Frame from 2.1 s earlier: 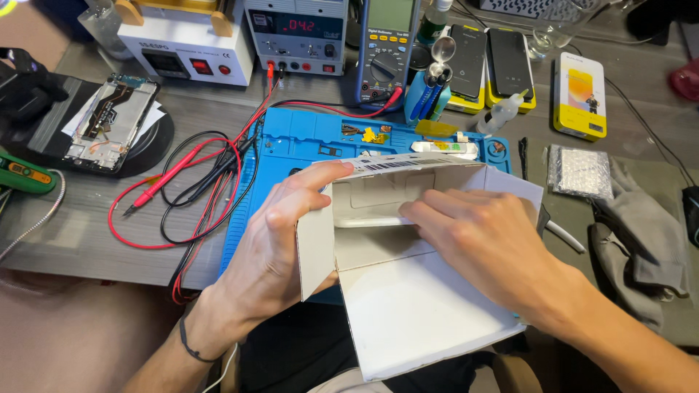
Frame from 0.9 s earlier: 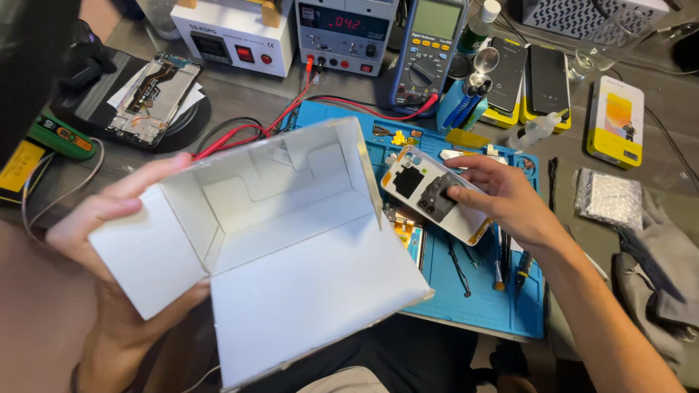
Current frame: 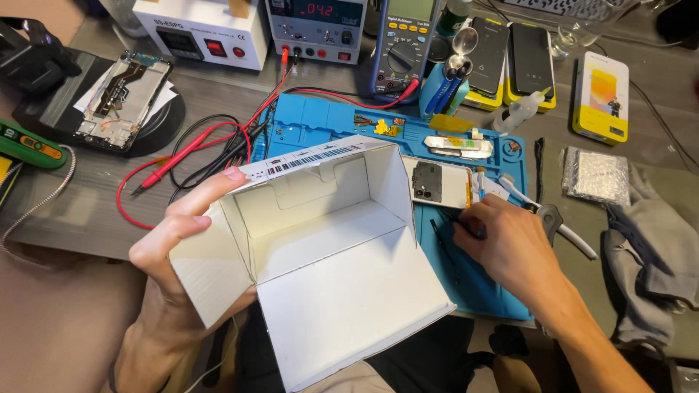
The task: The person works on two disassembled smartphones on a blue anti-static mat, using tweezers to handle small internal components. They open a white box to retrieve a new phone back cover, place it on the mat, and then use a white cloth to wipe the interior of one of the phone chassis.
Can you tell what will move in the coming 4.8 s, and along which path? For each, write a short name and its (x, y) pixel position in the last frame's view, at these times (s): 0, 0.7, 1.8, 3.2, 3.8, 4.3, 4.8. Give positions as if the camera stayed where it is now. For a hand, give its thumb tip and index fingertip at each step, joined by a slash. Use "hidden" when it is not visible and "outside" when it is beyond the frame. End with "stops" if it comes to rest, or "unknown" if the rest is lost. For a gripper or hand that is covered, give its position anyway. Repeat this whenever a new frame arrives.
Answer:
white cardboard box: (317, 246) (382, 245) (355, 229) (343, 213) (348, 214) (249, 176) (213, 180)
black tweezers: hidden (442, 286) (392, 210) (395, 229) (398, 212) (489, 209) (451, 200)
left hand: (279, 263)/(200, 237) (317, 280)/(291, 249) (307, 256)/(281, 234) (277, 282)/(281, 287) (286, 293)/(300, 300) (212, 242)/(162, 233) (198, 216)/(94, 224)
right hand: (457, 230)/(463, 225) (418, 283)/(435, 265) (379, 216)/(390, 211) (398, 230)/(397, 223) (389, 203)/(387, 193) (472, 205)/(480, 194) (442, 205)/(441, 195)

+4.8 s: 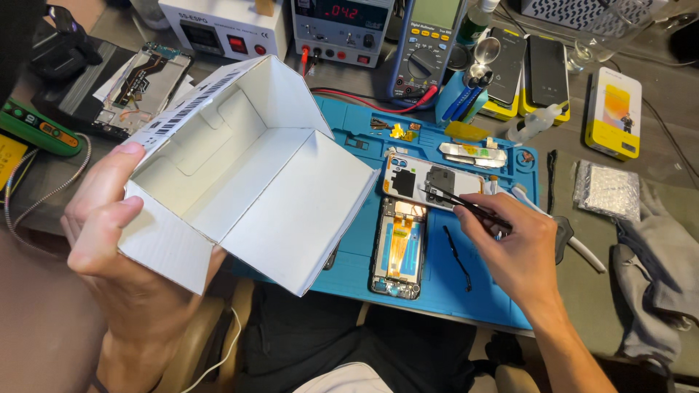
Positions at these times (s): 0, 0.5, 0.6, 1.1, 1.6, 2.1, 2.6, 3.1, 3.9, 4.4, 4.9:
white cardboard box: (246, 175) (264, 180) (272, 191) (335, 198) (402, 263) (427, 262) (441, 236) (455, 247) (450, 224) (449, 234) outside
black tweezers: (470, 206) (474, 209) (483, 212) (559, 218) (566, 188) (590, 274) hidden hidden hidden hidden (509, 240)
left hand: (227, 210)/(132, 213) (221, 207)/(151, 215) (248, 232)/(160, 225) (270, 255)/(186, 185) (336, 280)/(296, 212) (385, 278)/(397, 229) (324, 221)/(401, 207) (343, 218)/(421, 228) (405, 293)/(402, 210) (399, 289)/(393, 200) (385, 287)/(390, 195)
right hand: (460, 211)/(459, 201) (467, 210)/(467, 202) (482, 212)/(482, 213) (560, 216)/(555, 200) (461, 285)/(521, 174) (477, 268)/(581, 264) (494, 235)/(555, 211) (511, 248)/(523, 239) (470, 287)/(558, 249) (466, 291)/(548, 250) outside

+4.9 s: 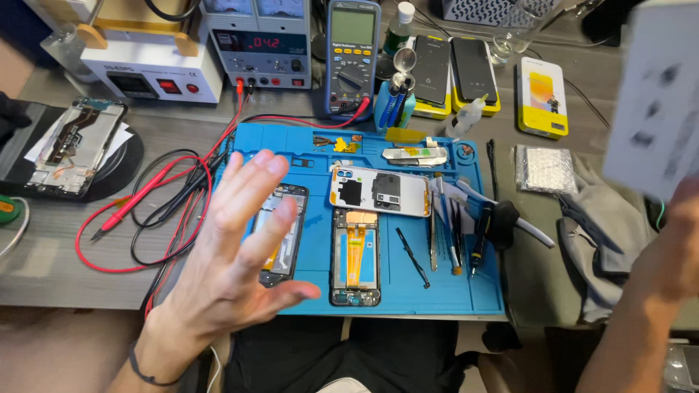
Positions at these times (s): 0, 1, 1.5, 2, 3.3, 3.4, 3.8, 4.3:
white cardboard box: (661, 98) (576, 74) (549, 83) stops
white phone back cover: (379, 191) (379, 191) (379, 191) (379, 191) (268, 132) (268, 131) (262, 131) (272, 135)
dark gray motherboard cover: (387, 190) (387, 190) (387, 190) (387, 190) (278, 131) (279, 131) (275, 134) (281, 139)
small SIM card tray: (387, 199) (387, 199) (387, 199) (387, 199) (278, 140) (277, 140) (273, 141) (278, 144)
left hand: (312, 298)/(291, 211) (317, 251)/(322, 200) (285, 221)/(284, 220) (281, 227)/(278, 225) (269, 222)/(265, 227) (271, 221)/(264, 228) stops
right hand: (697, 181)/(677, 207) (558, 72)/(622, 81) (563, 139)/(579, 142) (474, 231)/(473, 215) (288, 158)/(285, 125) (287, 157)/(282, 123) (275, 151)/(268, 124) (295, 132)/(264, 135)

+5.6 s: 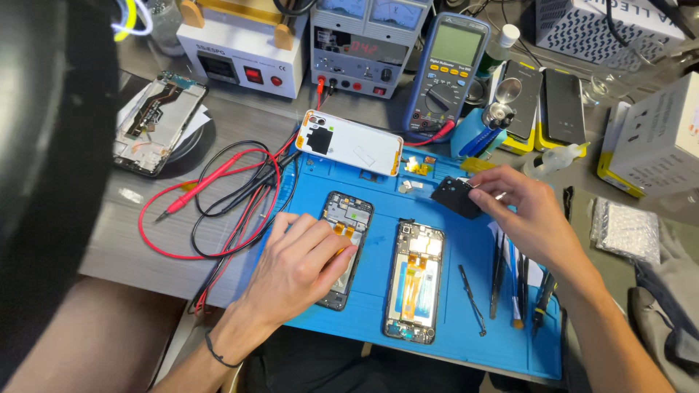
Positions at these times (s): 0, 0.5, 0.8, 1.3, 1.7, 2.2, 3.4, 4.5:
thin black plastic strip: (472, 299) (472, 299) (472, 299) (468, 291) (479, 293) (496, 269) (421, 261) (479, 262)
left hand: (353, 246)/(345, 251) (353, 245)/(345, 249) (350, 243)/(351, 235) (350, 242)/(348, 243) (352, 243)/(348, 245) (353, 243)/(349, 246) (421, 278)/(415, 256) (375, 249)/(360, 267)
right hand: (474, 194)/(470, 186) (476, 205)/(478, 192) (461, 274)/(473, 278) (459, 295)/(475, 294) (479, 285)/(483, 293) (491, 281)/(497, 265) (443, 272)/(434, 257) (524, 306)/(524, 318)

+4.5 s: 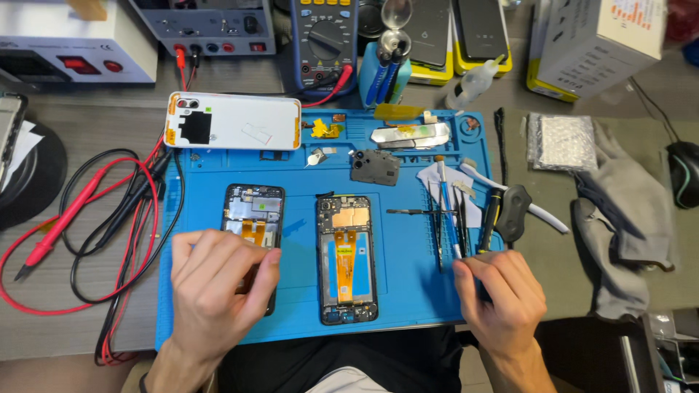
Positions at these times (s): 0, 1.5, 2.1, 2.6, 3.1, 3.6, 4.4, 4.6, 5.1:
white wiping cloth: (450, 194) (424, 38) (395, 34) (433, 188) (395, 266) (346, 220) (343, 217) (348, 215) (342, 216)
left hand: (276, 246)/(264, 271) (281, 255)/(266, 277) (281, 257)/(265, 273) (282, 257)/(264, 276) (295, 283)/(276, 300) (326, 294)/(303, 305) stops
right hand: (458, 258)/(461, 269) (451, 12)/(429, 15) (413, 29)/(409, 17) (478, 174)/(477, 158) (414, 254)/(417, 237) (371, 226)/(362, 217) (366, 241)/(362, 235) (370, 231)/(367, 226) (363, 234)/(356, 226)

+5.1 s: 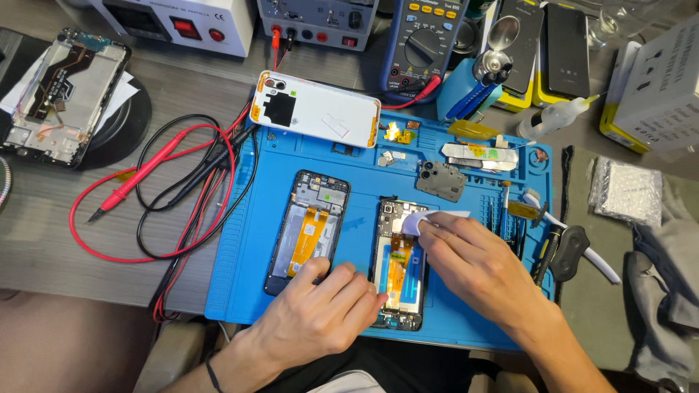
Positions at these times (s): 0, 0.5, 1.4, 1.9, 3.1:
white wiping cloth: (421, 223) (418, 225) (423, 224) (467, 255) (449, 233)
gray work glove: (677, 242) (677, 242) (677, 242) (677, 242) outside
left hand: (389, 293)/(363, 301) (387, 292)/(361, 301) (387, 291)/(358, 303) (389, 292)/(360, 305) (453, 332)/(429, 336)
right hand: (429, 244)/(423, 234) (425, 246)/(423, 242) (435, 245)/(427, 234) (485, 265)/(490, 254) outside

